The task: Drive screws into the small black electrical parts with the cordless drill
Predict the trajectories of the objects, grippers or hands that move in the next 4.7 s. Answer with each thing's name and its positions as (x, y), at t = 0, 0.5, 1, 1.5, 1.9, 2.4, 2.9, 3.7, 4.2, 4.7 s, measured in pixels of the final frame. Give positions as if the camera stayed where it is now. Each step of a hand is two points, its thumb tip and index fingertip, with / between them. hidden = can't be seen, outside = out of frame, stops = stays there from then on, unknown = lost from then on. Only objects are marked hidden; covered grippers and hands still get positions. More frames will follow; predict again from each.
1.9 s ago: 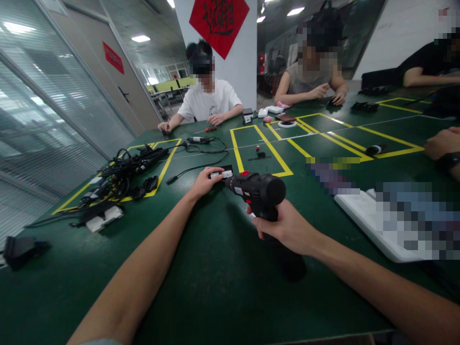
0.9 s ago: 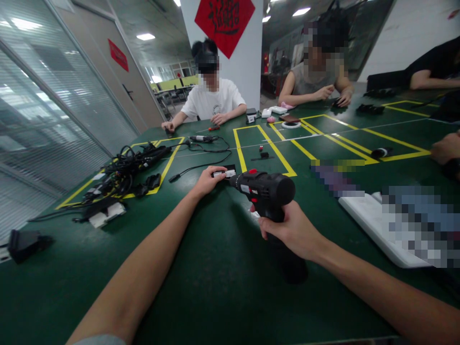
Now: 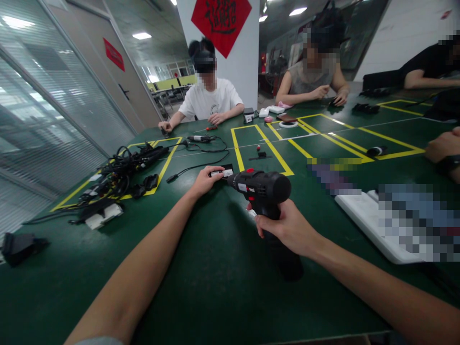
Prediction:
black cordless drill: (268, 200) (268, 199) (268, 199) (267, 199) (267, 200) (270, 196) (256, 213) (254, 239) stops
right hand: (253, 221)/(251, 210) (254, 218)/(254, 212) (254, 218)/(254, 212) (253, 217)/(253, 211) (253, 218)/(253, 212) (256, 214)/(256, 207) (260, 230)/(250, 196) unknown

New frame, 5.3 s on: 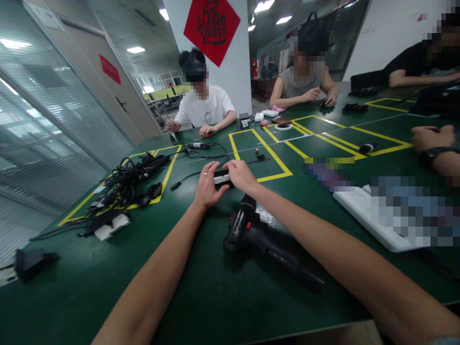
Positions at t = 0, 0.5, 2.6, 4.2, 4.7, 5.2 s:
black electrical part housing: (222, 179) (225, 178) (53, 301) hidden hidden (80, 287)
silver-white metal plate: (222, 178) (224, 177) (229, 183) hidden hidden (75, 299)
left hand: (230, 187)/(222, 165) (227, 183)/(225, 173) (155, 231)/(135, 205) unknown
right hand: (228, 163)/(222, 170) (233, 182)/(228, 175) (236, 189)/(235, 184) (259, 178)/(251, 180) (257, 186)/(248, 173) (250, 196)/(239, 178)

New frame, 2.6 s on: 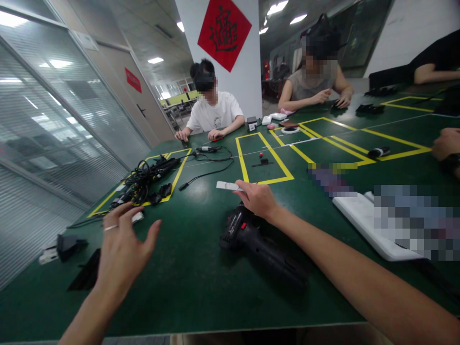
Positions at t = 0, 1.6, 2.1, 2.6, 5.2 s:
black electrical part housing: (86, 271) hidden hidden (114, 263) (114, 263)
silver-white metal plate: (229, 186) hidden hidden (105, 265) (105, 265)
tiny black component: hidden hidden (255, 191) (248, 196) (161, 232)
right hand: (235, 192)/(235, 186) (259, 182)/(251, 183) (254, 189)/(247, 177) (247, 198)/(238, 181) (222, 202)/(217, 203)

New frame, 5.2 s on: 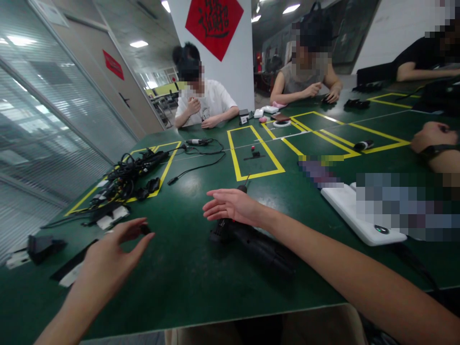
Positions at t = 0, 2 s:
left hand: (165, 230)/(159, 217) (193, 209)/(184, 196)
right hand: (211, 195)/(206, 197) (222, 197)/(214, 190)

